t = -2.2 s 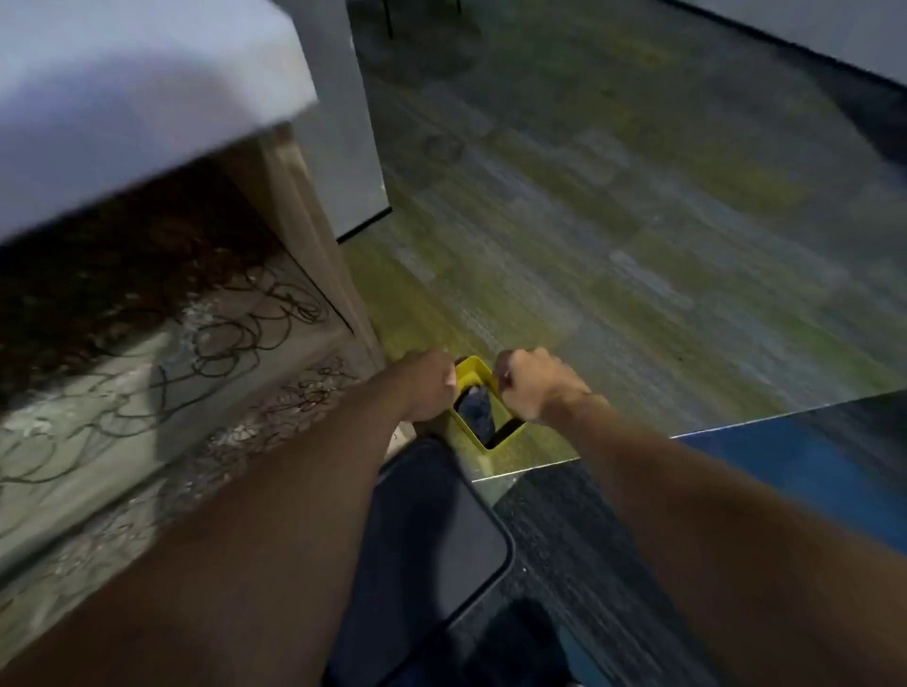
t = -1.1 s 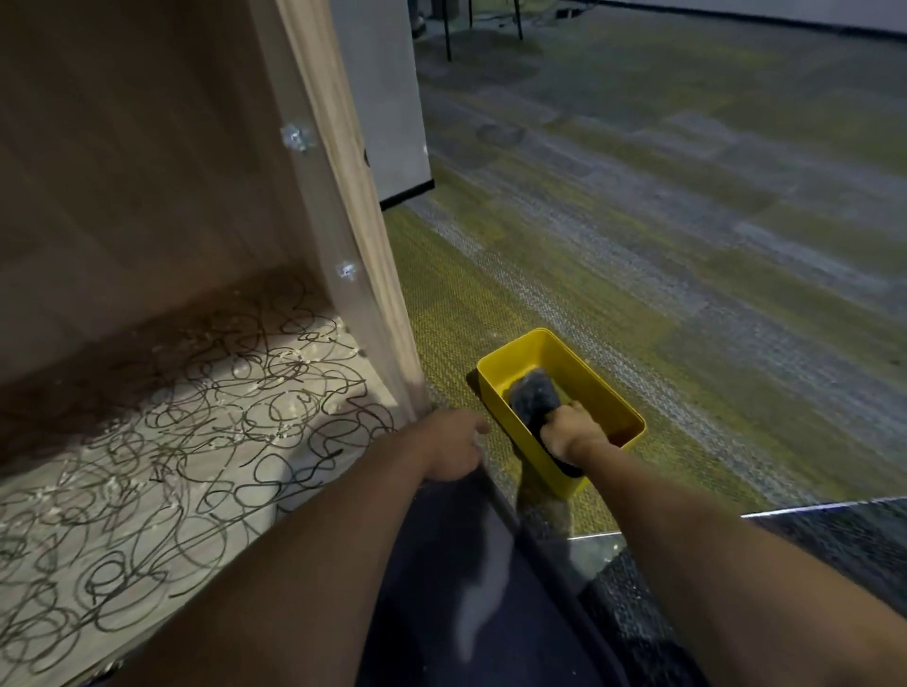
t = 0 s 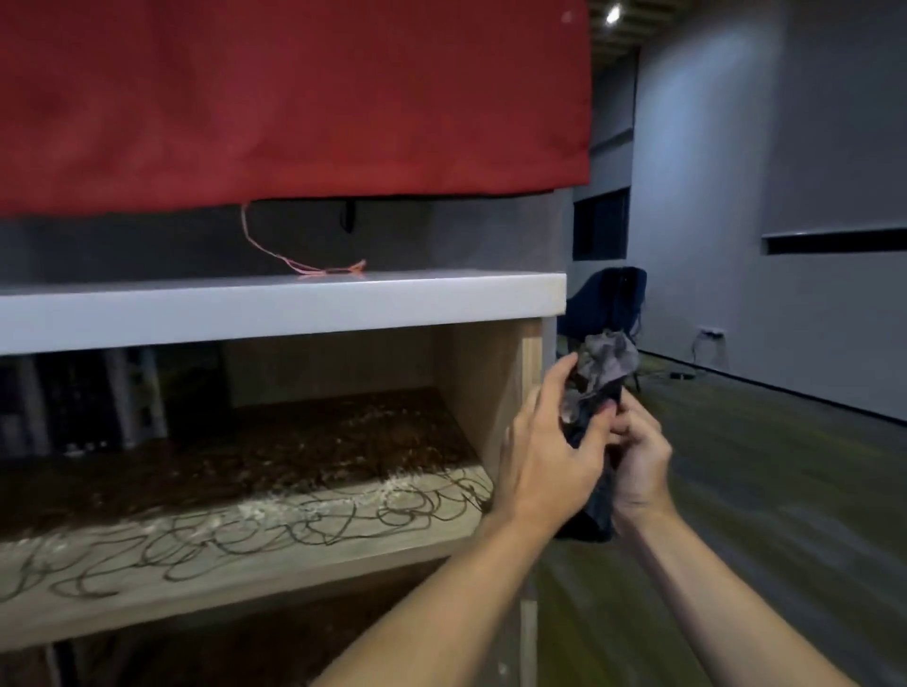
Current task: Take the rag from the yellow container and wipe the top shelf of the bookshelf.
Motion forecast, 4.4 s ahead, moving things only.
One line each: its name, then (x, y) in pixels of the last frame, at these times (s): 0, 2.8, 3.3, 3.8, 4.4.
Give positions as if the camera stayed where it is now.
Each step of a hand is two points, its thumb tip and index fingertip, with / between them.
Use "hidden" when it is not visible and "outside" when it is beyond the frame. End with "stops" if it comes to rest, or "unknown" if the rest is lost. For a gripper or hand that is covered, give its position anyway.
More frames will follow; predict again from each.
dark grey rag: (595, 418) (413, 388) (414, 391) (419, 398) (422, 405)
right hand: (595, 422)/(576, 376) (413, 425)/(420, 422) (437, 402)/(436, 373) (430, 386)/(429, 369) (404, 391)/(423, 384)

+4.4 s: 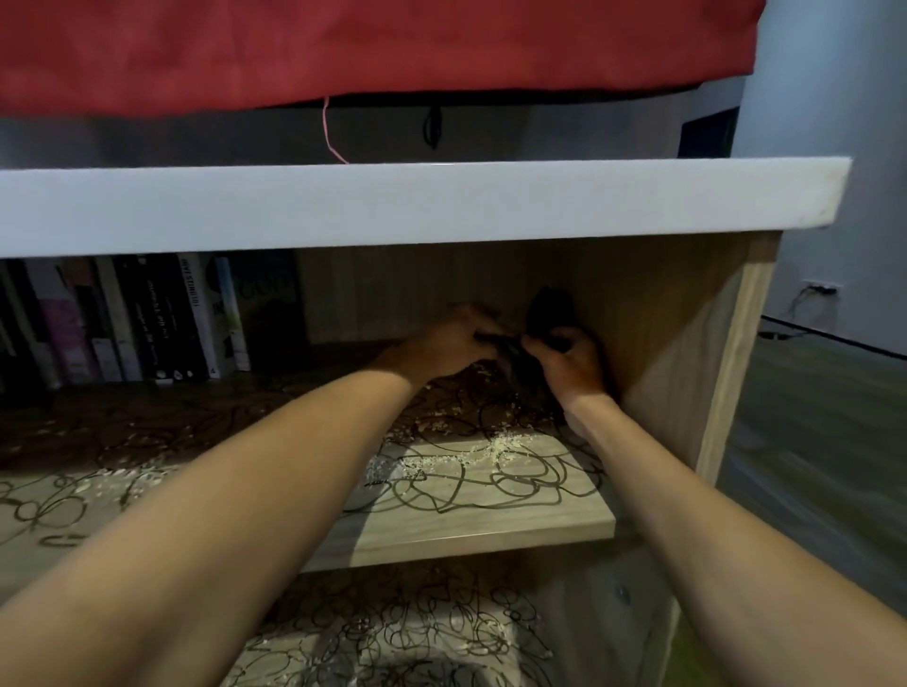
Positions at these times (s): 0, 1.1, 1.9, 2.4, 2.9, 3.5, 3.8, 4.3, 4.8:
dark grey rag: (536, 354) (549, 413) (563, 469) (553, 486) (545, 484) (543, 494) (554, 468) (502, 326) (468, 335)
left hand: (496, 351)/(510, 336) (412, 420)/(413, 420) (406, 418)/(381, 426) (404, 418)/(376, 424) (403, 420)/(377, 427) (401, 421)/(373, 423) (401, 426)/(376, 435) (403, 385)/(391, 388) (391, 371)/(377, 370)
right hand: (516, 336)/(535, 329) (538, 400)/(530, 371) (524, 451)/(504, 447) (512, 477)/(490, 470) (507, 478)/(486, 462) (496, 490)/(477, 480) (502, 453)/(491, 450) (506, 328)/(504, 315) (473, 339)/(476, 319)

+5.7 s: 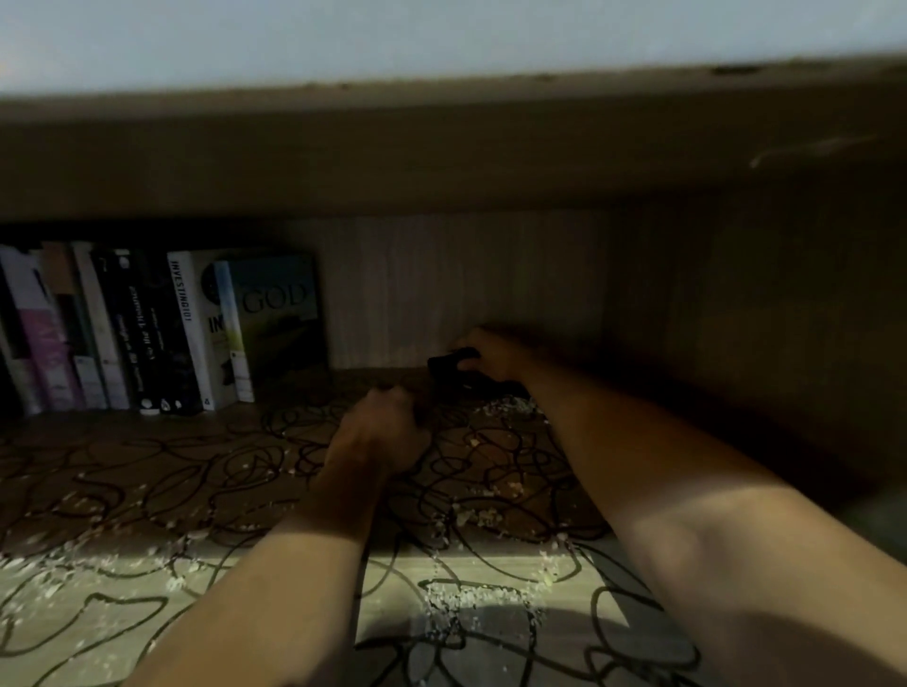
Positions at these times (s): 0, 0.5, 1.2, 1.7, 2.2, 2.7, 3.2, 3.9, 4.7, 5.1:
dark grey rag: (468, 375) (528, 390) (569, 430) (574, 455) (616, 510) (655, 584) outside outside (731, 552) (596, 413)
left hand: (424, 418)/(416, 407) (421, 418)/(409, 404) (426, 419)/(406, 401) (458, 442)/(469, 432) (436, 500)/(454, 485) (381, 531)/(370, 528) (376, 534)/(356, 537) (380, 532)/(359, 542) (391, 522)/(368, 504) (382, 465)/(358, 460)
right hand: (462, 367)/(455, 347) (525, 379)/(492, 367) (574, 425)/(532, 406) (590, 446)/(560, 426) (616, 523)/(585, 473) (626, 575)/(587, 541) outside outside (659, 501)/(622, 489) (591, 402)/(602, 382)

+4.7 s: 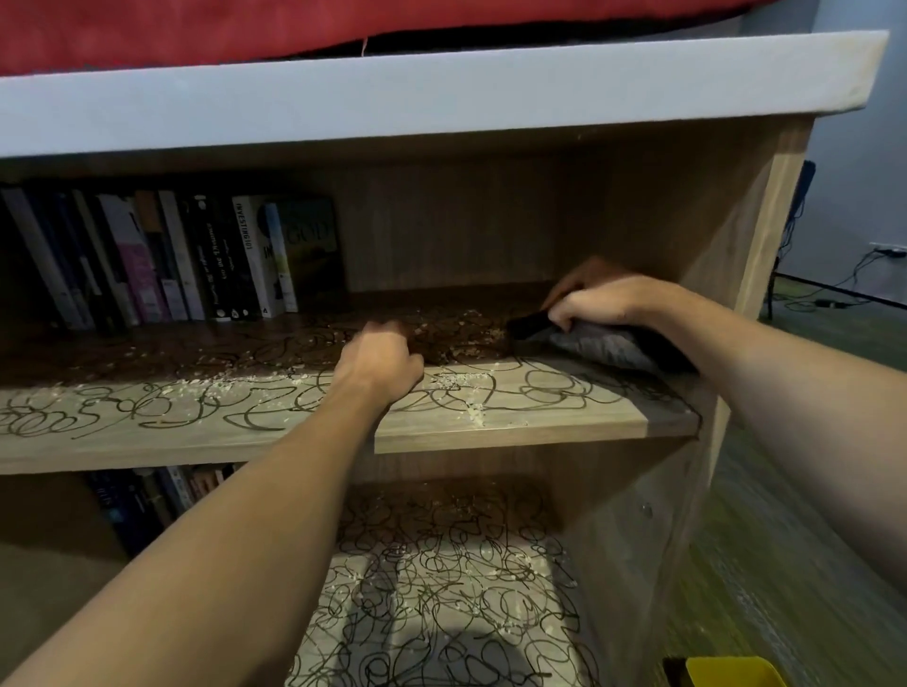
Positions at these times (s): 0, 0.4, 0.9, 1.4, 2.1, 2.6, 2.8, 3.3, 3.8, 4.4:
dark grey rag: (592, 341) (542, 304) (482, 286) (460, 289) (465, 308) (493, 320) (517, 327) (527, 327) (564, 365) (578, 423)
left hand: (415, 350)/(399, 346) (403, 330)/(387, 331) (410, 317)/(393, 312) (412, 315)/(393, 311) (407, 319)/(393, 314) (408, 319)/(392, 312) (412, 316)/(396, 317) (423, 319)/(410, 324) (422, 322)/(415, 328) (423, 350)/(410, 361)
right hand: (558, 320)/(541, 319) (538, 295)/(547, 284) (480, 286)/(487, 275) (461, 285)/(453, 278) (476, 306)/(447, 307) (505, 314)/(474, 320) (531, 316)/(504, 330) (533, 318)/(502, 320) (553, 355)/(521, 361) (551, 406)/(512, 411)

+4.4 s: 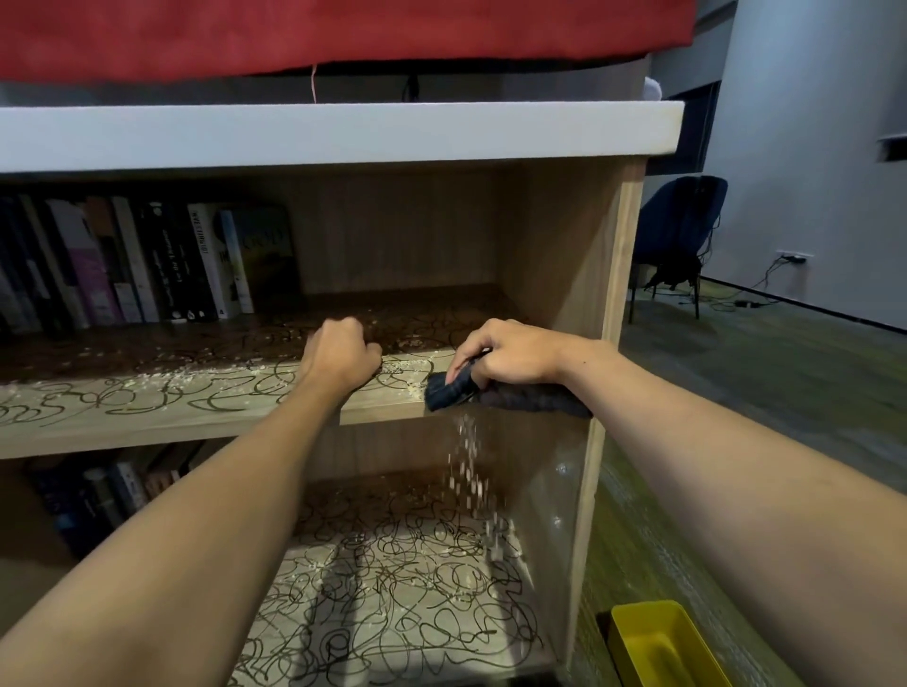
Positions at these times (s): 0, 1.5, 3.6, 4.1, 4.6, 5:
dark grey rag: (496, 392) (464, 321) hidden hidden (374, 272) (415, 304)
left hand: (371, 340)/(360, 350) (492, 285)/(457, 256) unknown
right hand: (475, 380)/(443, 385) (451, 264)/(465, 273) (467, 301)/(473, 295) (476, 296)/(484, 291) (466, 301)/(470, 299) (456, 309)/(460, 300)

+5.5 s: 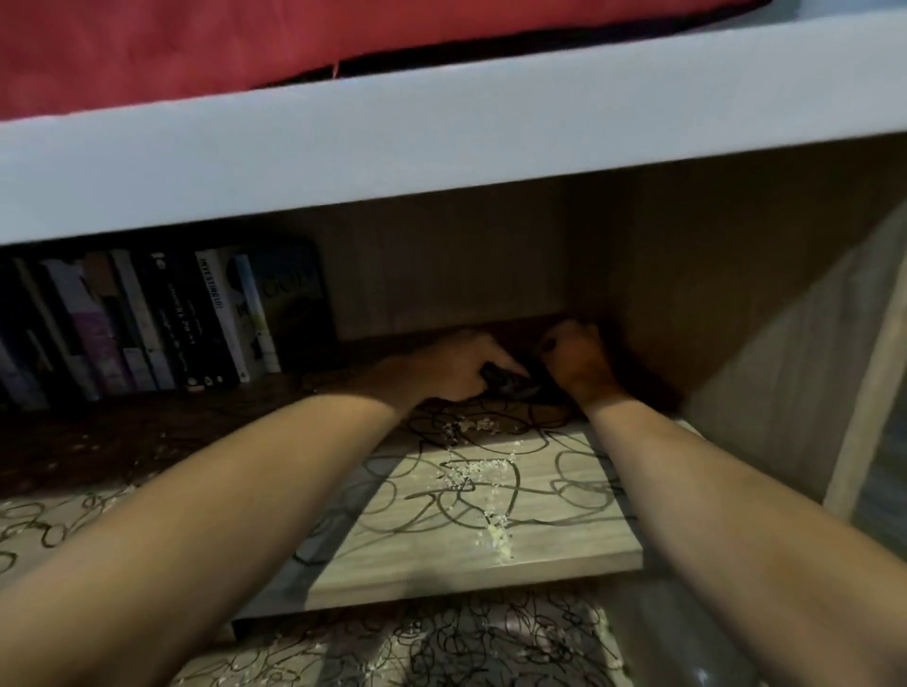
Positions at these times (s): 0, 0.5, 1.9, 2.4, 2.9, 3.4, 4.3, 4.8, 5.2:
dark grey rag: (510, 384) (547, 428) (465, 518) (437, 472) (390, 345) (420, 351) (466, 407) (449, 291) (494, 311)
left hand: (476, 380)/(522, 372) (515, 405)/(570, 410) (472, 518)/(539, 476) (464, 460)/(514, 439) (375, 343)/(379, 323) (402, 359)/(411, 336) (427, 400)/(485, 401) (452, 289)/(434, 235) (397, 373)/(394, 362)
right hand: (547, 352)/(545, 344) (579, 386)/(569, 376) (557, 439)/(551, 407) (553, 420)/(557, 402) (508, 376)/(502, 365) (509, 363)/(506, 349) (517, 368)/(512, 360) (449, 328)/(465, 259) (517, 335)/(519, 275)

